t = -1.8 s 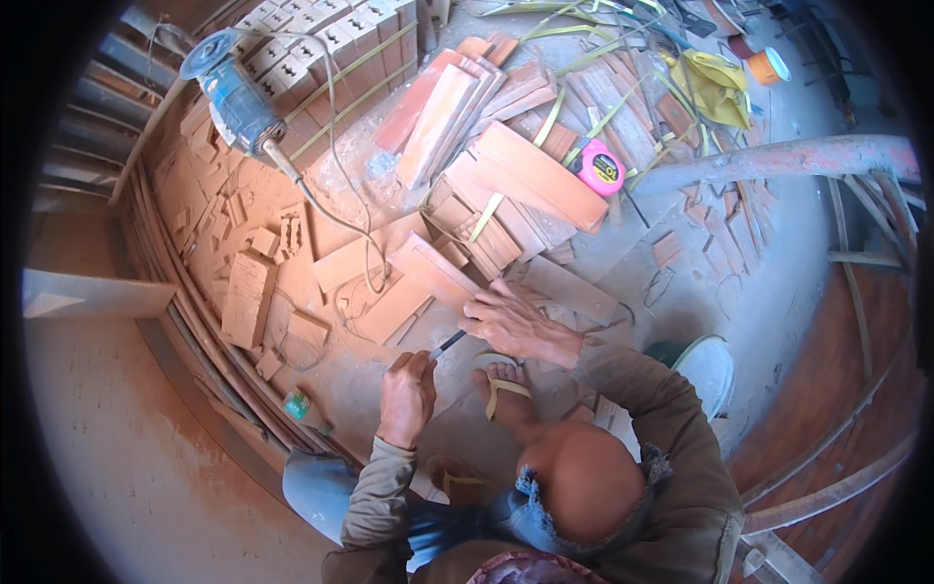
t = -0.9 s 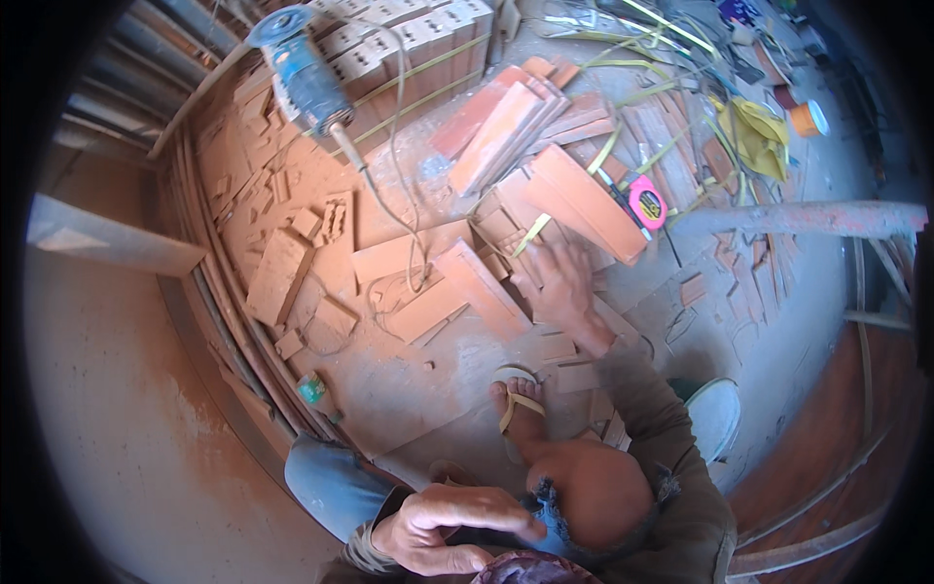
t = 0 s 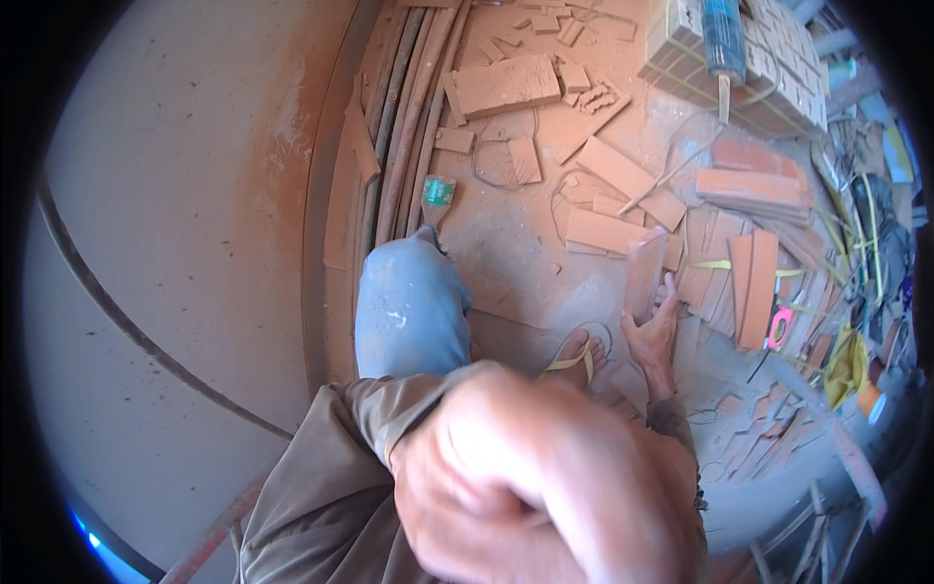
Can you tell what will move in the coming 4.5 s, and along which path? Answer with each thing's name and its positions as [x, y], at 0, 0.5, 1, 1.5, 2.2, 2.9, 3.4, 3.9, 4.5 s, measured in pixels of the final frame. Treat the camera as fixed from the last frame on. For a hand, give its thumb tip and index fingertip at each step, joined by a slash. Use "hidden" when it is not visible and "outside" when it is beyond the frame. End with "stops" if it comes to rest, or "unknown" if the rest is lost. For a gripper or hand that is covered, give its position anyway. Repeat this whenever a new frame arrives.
long terracotta tile: [645, 274] [530, 158] [506, 88] stops
blue angle grinder: [722, 29] [722, 29] [722, 29] [722, 29] [702, 6] [597, 30] [589, 104] [507, 113] [485, 105]
left hand: outside/[636, 570] outside [444, 473]/[444, 428] [491, 467]/[476, 423] outside/[575, 559] [631, 149]/[580, 119] [606, 203]/[591, 193] [552, 213]/[536, 176] [522, 205]/[514, 181]
right hand: [631, 312]/[670, 276] [587, 168]/[554, 120] [528, 76]/[511, 57] outside [677, 23]/[697, 33] [586, 62]/[570, 58] [571, 120]/[560, 122] [488, 131]/[484, 131] [458, 108]/[458, 121]

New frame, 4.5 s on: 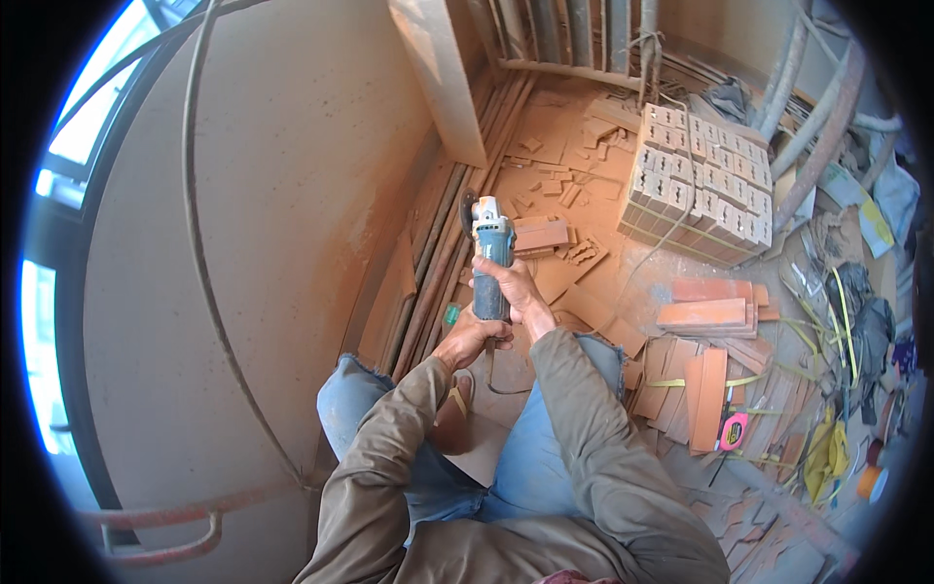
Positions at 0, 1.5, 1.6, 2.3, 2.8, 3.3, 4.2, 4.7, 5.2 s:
blue angle grinder: [493, 257] [543, 257] [542, 258] [536, 255] [560, 268] [573, 239] [574, 243] [572, 244] [567, 241]
left hand: [508, 326]/[508, 309] [547, 330]/[551, 323] [546, 330]/[550, 323] [553, 321]/[549, 316] [533, 310]/[527, 305] [499, 253]/[497, 255] [501, 265]/[497, 264] stops
right hand: [477, 256]/[478, 263] [579, 250]/[539, 258] [578, 250]/[538, 259] [533, 253]/[539, 262] [559, 275]/[569, 274] [579, 248]/[586, 246] [574, 255]/[587, 251] stops

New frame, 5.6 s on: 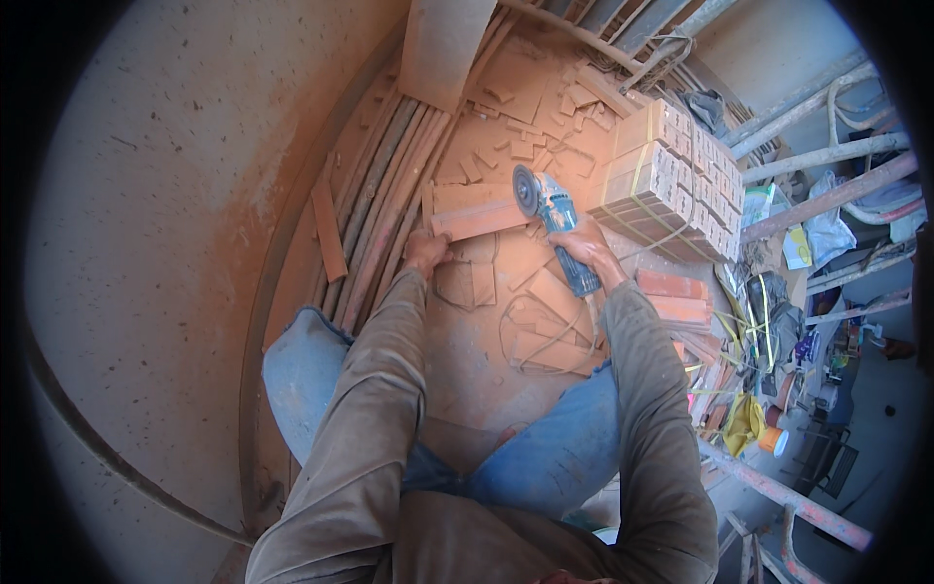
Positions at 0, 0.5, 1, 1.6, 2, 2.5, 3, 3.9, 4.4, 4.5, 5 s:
left hand: [447, 235]/[445, 235] [448, 235]/[446, 237] [448, 235]/[446, 237] [449, 235]/[446, 239] [447, 234]/[438, 237] [455, 241]/[448, 207] [451, 250]/[442, 220] [453, 256]/[442, 225] stops

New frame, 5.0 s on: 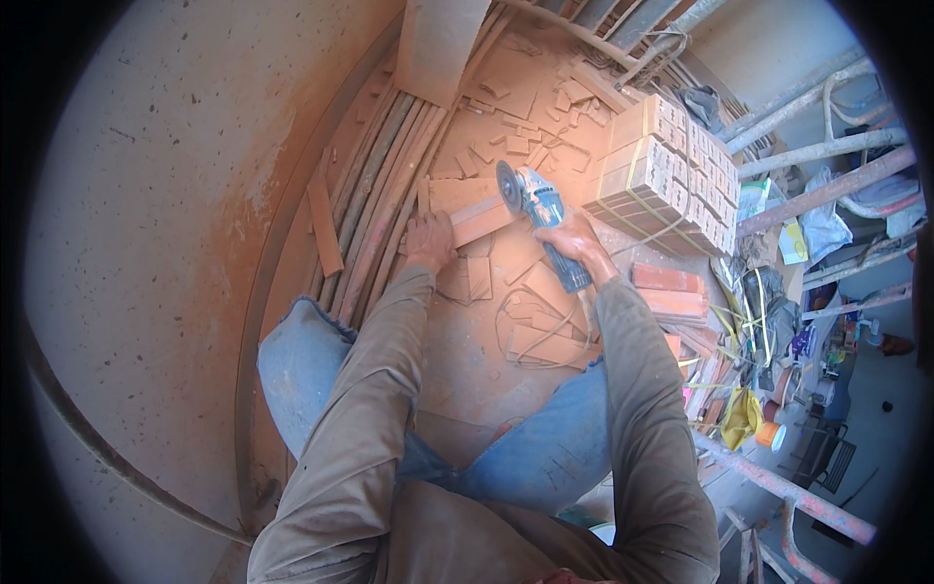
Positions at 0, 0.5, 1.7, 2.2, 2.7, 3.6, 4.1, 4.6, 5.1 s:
left hand: [449, 251]/[438, 223] [449, 244]/[442, 217] [440, 217]/[440, 208] stops

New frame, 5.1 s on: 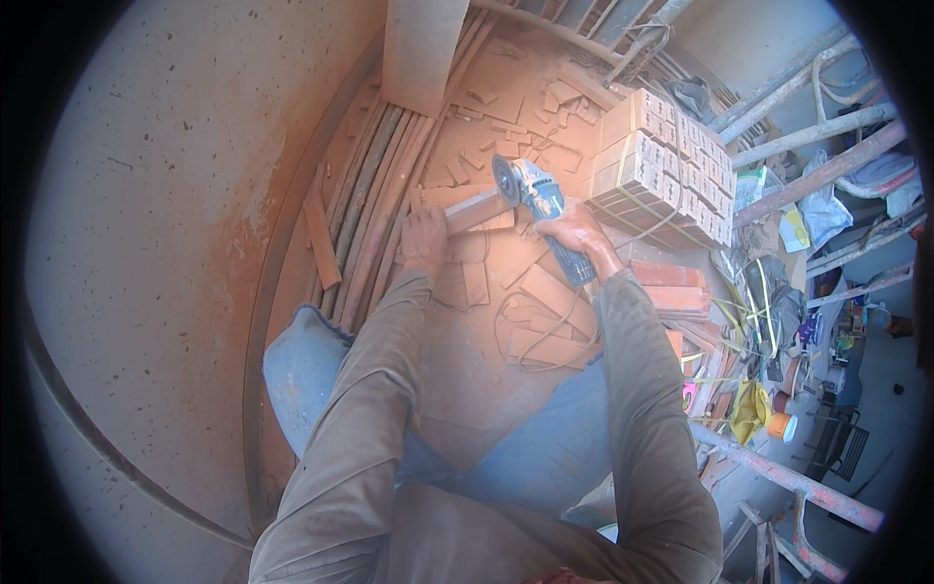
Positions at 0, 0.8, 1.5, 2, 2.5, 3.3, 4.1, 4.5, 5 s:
long terracotta tile: [470, 213] [470, 213] [469, 214] [469, 214] [469, 213] [475, 211] [457, 214] [462, 210] [447, 199]
blue angle grinder: [553, 216] [553, 215] [549, 216] [549, 217] [548, 216] [560, 212] [574, 215] [580, 218] [597, 220]
left hand: [434, 226]/[434, 222] [434, 226]/[433, 221] [434, 227]/[433, 221] [434, 226]/[433, 221] [433, 226]/[432, 222] [439, 235]/[433, 216] [426, 245]/[407, 241] [426, 238]/[428, 242] [389, 172]/[400, 173]
right hand: [540, 229]/[552, 220] [540, 228]/[553, 221] [537, 226]/[551, 218] [537, 229]/[550, 219] [536, 229]/[549, 218] [547, 226]/[556, 218] [558, 223]/[566, 218] [566, 223]/[571, 219] [582, 223]/[586, 221]

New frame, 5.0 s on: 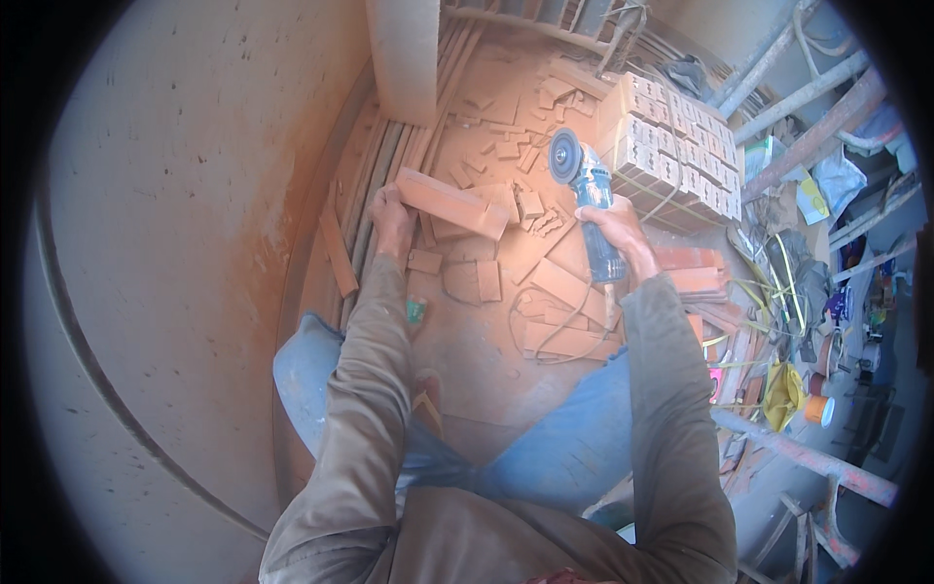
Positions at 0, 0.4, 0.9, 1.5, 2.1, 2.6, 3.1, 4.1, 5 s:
long terracotta tile: [451, 203] [439, 245] [446, 233] [462, 229] [464, 231] [466, 230] stops
blue angle grinder: [595, 206] [605, 217] [617, 216] [585, 211] [568, 238] [562, 240] [559, 238] [559, 238] [563, 244]
left hand: [393, 184]/[404, 184] [447, 189]/[450, 196] [455, 243]/[424, 221] [436, 269]/[425, 238] [435, 272]/[424, 246] [439, 272]/[427, 243] [437, 272]/[425, 242] [436, 271]/[425, 243] [433, 265]/[427, 238]
right hand: [580, 211]/[585, 209] [592, 221]/[597, 222] [598, 218]/[603, 216] [572, 222]/[578, 211] [557, 254]/[565, 238] stops

